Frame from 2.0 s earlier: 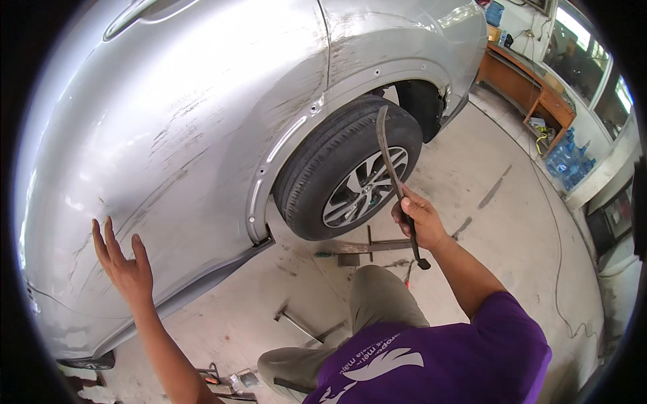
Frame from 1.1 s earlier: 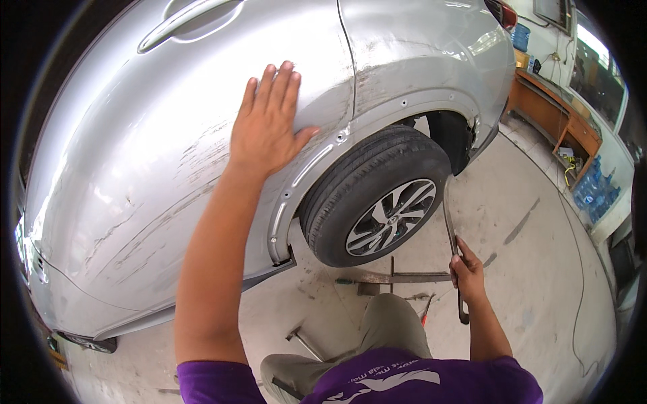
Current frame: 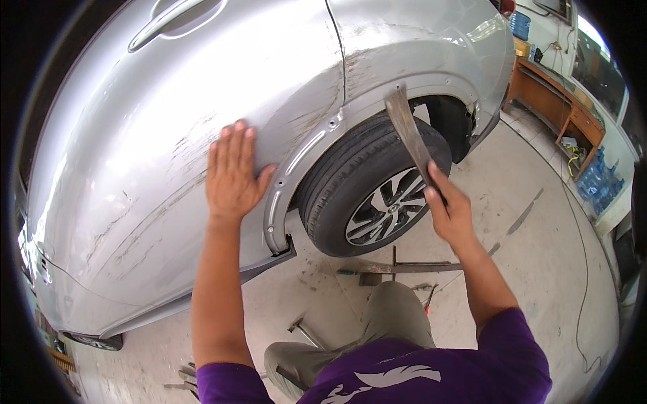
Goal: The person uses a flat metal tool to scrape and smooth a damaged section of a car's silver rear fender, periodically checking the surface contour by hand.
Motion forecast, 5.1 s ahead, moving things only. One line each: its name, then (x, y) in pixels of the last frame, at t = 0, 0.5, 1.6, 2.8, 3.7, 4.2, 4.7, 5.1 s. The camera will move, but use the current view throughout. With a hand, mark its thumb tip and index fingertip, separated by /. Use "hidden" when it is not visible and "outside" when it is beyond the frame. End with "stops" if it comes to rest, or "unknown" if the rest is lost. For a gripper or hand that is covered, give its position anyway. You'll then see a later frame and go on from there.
flat curved metal bar: (425, 167) (360, 84) (322, 99) (323, 99) (322, 84) (315, 92) (339, 87) (315, 109)
left hand: (269, 166)/(247, 128) (233, 201)/(202, 177) (237, 203)/(207, 177) (236, 249)/(217, 224) (273, 349)/(270, 346) stops
right hand: (429, 190)/(432, 165) (372, 113)/(370, 92) (344, 120)/(338, 95) (343, 122)/(333, 97) (346, 115)/(330, 93) (344, 116)/(330, 94) (358, 113)/(350, 92) (342, 133)/(328, 114)

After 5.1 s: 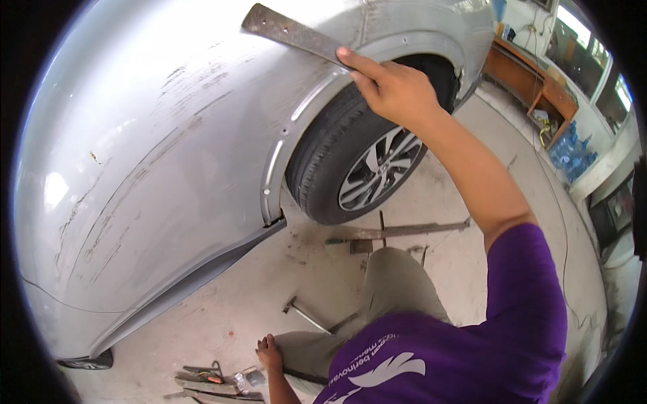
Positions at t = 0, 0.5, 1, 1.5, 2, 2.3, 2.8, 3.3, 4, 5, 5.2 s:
flat curved metal bar: (330, 50) (334, 44) (351, 26) (387, 19) (390, 21) (394, 39) (387, 26) (333, 43) (384, 9) (349, 26) (323, 35)
right hand: (357, 76)/(344, 56) (356, 73)/(344, 48) (364, 58)/(354, 32) (391, 45)/(386, 23) (402, 48)/(398, 26) (403, 63)/(398, 43) (404, 54)/(395, 31) (362, 68)/(347, 44) (397, 36)/(392, 17) (371, 52)/(357, 27) (349, 60)/(335, 37)

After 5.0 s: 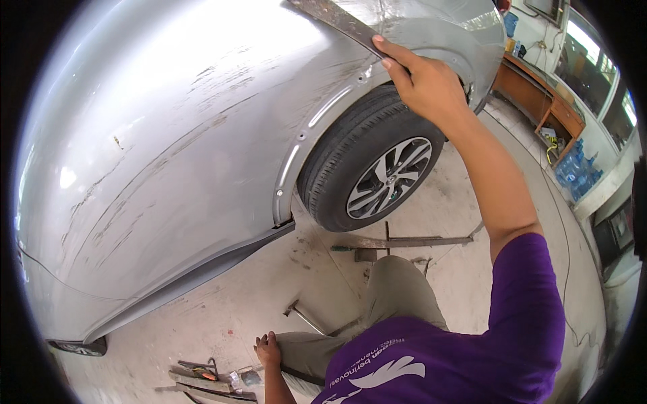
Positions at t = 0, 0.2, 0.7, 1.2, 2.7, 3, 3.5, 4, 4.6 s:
flat curved metal bar: (368, 38) (343, 45) (331, 50) (372, 35) (384, 55) (399, 40) (396, 41) (398, 32) (412, 32)
right hand: (387, 65)/(376, 40) (367, 71)/(355, 48) (361, 79)/(344, 56) (389, 62)/(380, 42) (404, 83)/(394, 64) (414, 69)/(407, 49) (413, 68)/(406, 48) (420, 56)/(414, 39) (425, 48)/(416, 29)

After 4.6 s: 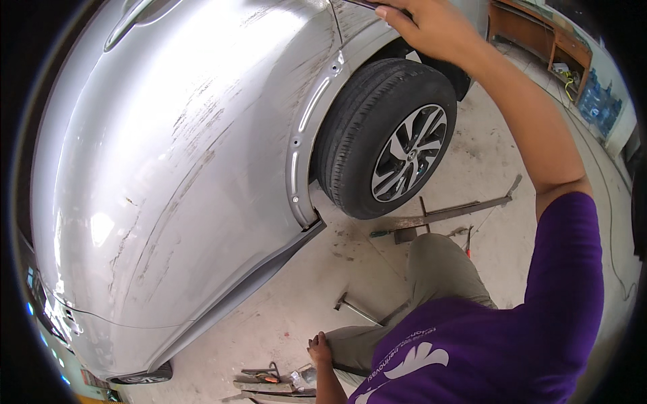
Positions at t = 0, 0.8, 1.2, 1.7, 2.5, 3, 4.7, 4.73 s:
flat curved metal bar: (366, 4) (347, 14) (443, 59) (491, 276) (476, 247) (473, 238) (314, 29) (316, 23)
left hand: (318, 333)/(319, 336) (324, 335)/(320, 337) (313, 288)/(290, 273) (309, 42)/outside (302, 88)/(269, 39) (307, 74)/(271, 24) (204, 198)/(164, 183) (203, 198)/(163, 184)
right hand: (385, 16)/outside (373, 36)/(357, 19) (455, 81)/(449, 61) (488, 283)/(491, 278) (473, 251)/(473, 250) (472, 248)/(471, 246) (343, 51)/(328, 29) (339, 53)/(324, 30)

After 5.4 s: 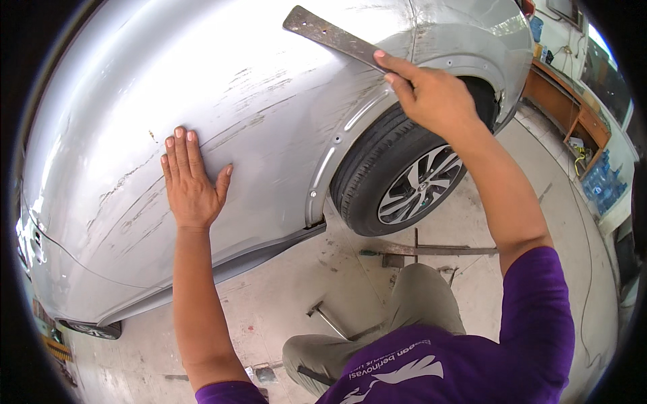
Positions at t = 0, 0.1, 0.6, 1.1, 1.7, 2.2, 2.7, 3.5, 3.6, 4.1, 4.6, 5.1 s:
flat curved metal bar: (368, 55) (375, 46) (361, 63) (383, 26) (357, 124) (322, 284) (261, 120) (240, 50) (253, 72) (263, 53) (280, 66) (287, 139)
right hand: (392, 80)/(381, 57) (393, 79)/(383, 55) (384, 91)/(376, 68) (395, 70)/(388, 43) (369, 155)/(371, 130) (345, 309)/(335, 288) (418, 312)/(413, 303) (422, 309)/(418, 301) (420, 310)/(416, 302) (418, 311)/(414, 302) (417, 310)/(414, 302) (415, 306)/(412, 293)

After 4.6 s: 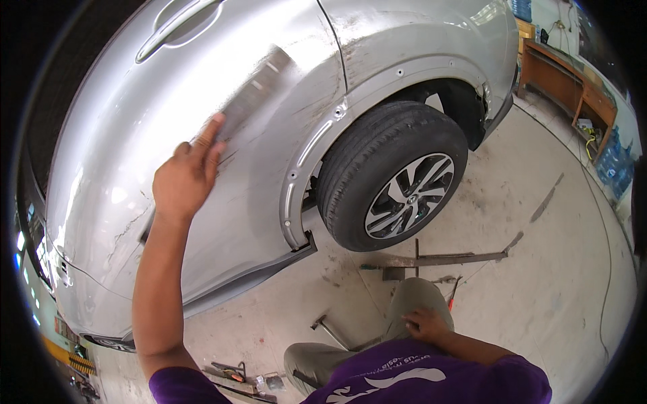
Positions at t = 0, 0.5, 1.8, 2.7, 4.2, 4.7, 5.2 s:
flat curved metal bar: (224, 123) (246, 183) (482, 308) (574, 138) (538, 91) (497, 75) (481, 73)
scratched silver car door: (202, 136) (202, 136) (198, 143) (222, 151) (214, 147) stops
left hand: (222, 148)/(224, 119) (254, 196)/(247, 164) (210, 34)/(185, 5) (208, 30)/outside (199, 24)/outside stops
right hand: (408, 325)/(405, 316) (403, 321)/(401, 307) (478, 310)/(474, 304) (543, 188)/(559, 134) (527, 140)/(531, 94) (510, 133)/(515, 85) (495, 128)/(491, 80)

